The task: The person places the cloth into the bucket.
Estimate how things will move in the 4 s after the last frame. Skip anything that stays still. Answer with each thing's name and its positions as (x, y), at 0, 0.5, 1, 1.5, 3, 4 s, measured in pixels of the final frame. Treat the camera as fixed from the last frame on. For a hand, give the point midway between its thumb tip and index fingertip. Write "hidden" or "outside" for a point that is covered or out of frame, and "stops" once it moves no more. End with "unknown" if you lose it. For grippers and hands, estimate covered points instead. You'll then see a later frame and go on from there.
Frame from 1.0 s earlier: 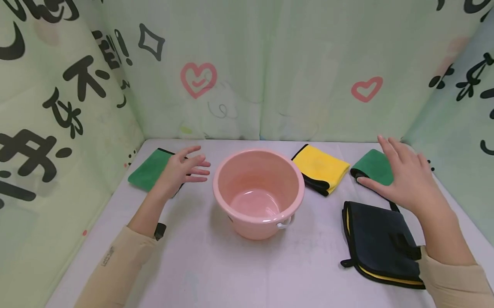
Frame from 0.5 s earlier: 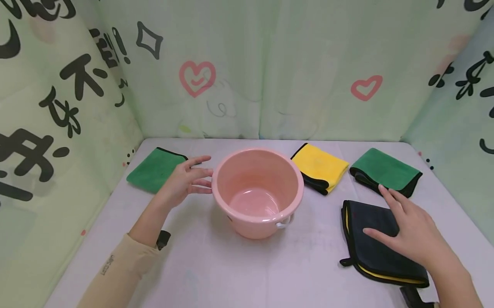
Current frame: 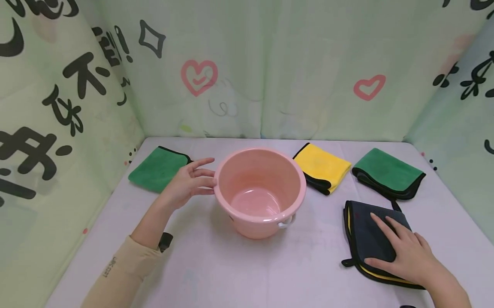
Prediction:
dark navy cloth: (384, 244) (383, 244) (382, 244) (381, 241) (365, 176) (270, 153)
right hand: (371, 233) (371, 244) (373, 243) (375, 238) (371, 187) (287, 167)

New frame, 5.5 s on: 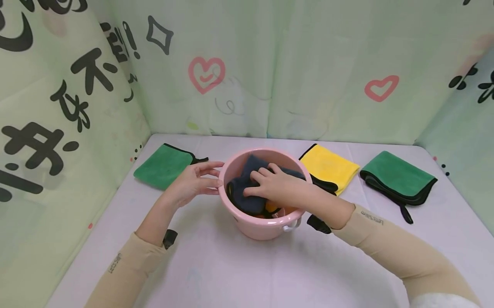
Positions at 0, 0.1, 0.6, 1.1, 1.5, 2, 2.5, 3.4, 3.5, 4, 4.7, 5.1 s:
dark navy cloth: (261, 187) (261, 188) (263, 195) (269, 197) stops
yellow cloth: (329, 169) (329, 169) (329, 169) (329, 169) (329, 169) (329, 169) (329, 169) (328, 163) (327, 162) (326, 150) (312, 133) (290, 151)
right hand: (262, 201) (261, 203) (265, 211) (266, 199) (308, 138) (331, 164) (333, 176) (337, 173) (339, 171) (343, 156) (337, 141) (315, 152)

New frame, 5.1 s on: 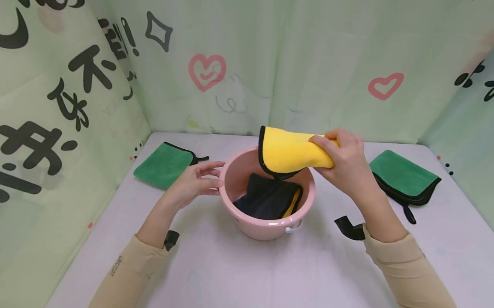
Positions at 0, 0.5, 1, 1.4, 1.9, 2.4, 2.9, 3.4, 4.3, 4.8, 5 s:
yellow cloth: (293, 152) (267, 180) (260, 191) (260, 196) (261, 197) (264, 195) stops
right hand: (318, 152) (289, 176) (277, 185) (271, 192) (273, 198) (280, 189) (351, 141) (406, 155) (400, 179) (399, 181) (404, 182)

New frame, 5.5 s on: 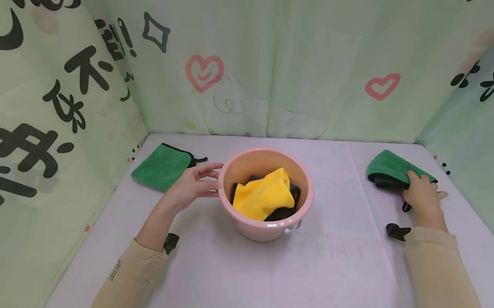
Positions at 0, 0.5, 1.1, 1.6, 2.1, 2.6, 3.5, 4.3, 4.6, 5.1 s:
green cloth: (399, 170) (396, 167) (361, 138) (303, 150) (264, 180) (255, 188) stops
right hand: (409, 179) (413, 170) (389, 138) (333, 143) (286, 172) (268, 194) (269, 198) (320, 161) (315, 173) (313, 176)

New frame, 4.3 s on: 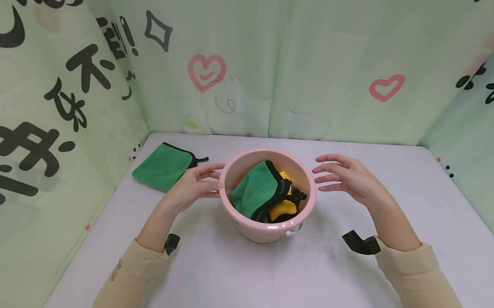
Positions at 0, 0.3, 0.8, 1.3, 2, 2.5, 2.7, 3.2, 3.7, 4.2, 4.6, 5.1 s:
green cloth: (163, 166) (163, 166) (163, 166) (163, 166) (163, 166) (168, 166) (169, 166) (169, 166) (172, 164) (178, 149) (195, 126) (233, 125)
left hand: (232, 174) (231, 175) (231, 174) (187, 160) (168, 177) (166, 175) (167, 174) (168, 174) (166, 164) (172, 142) (183, 120) (214, 116)
right hand: (323, 162) (317, 175) stops

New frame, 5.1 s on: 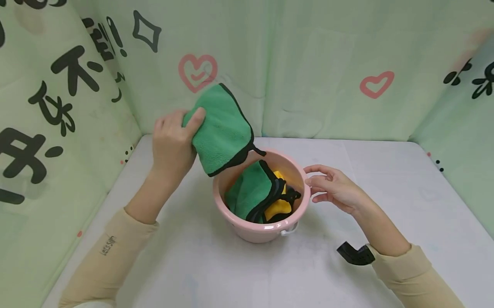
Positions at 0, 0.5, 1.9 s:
green cloth: (220, 130) (252, 160) (265, 186)
left hand: (205, 117) (241, 145) (264, 188)

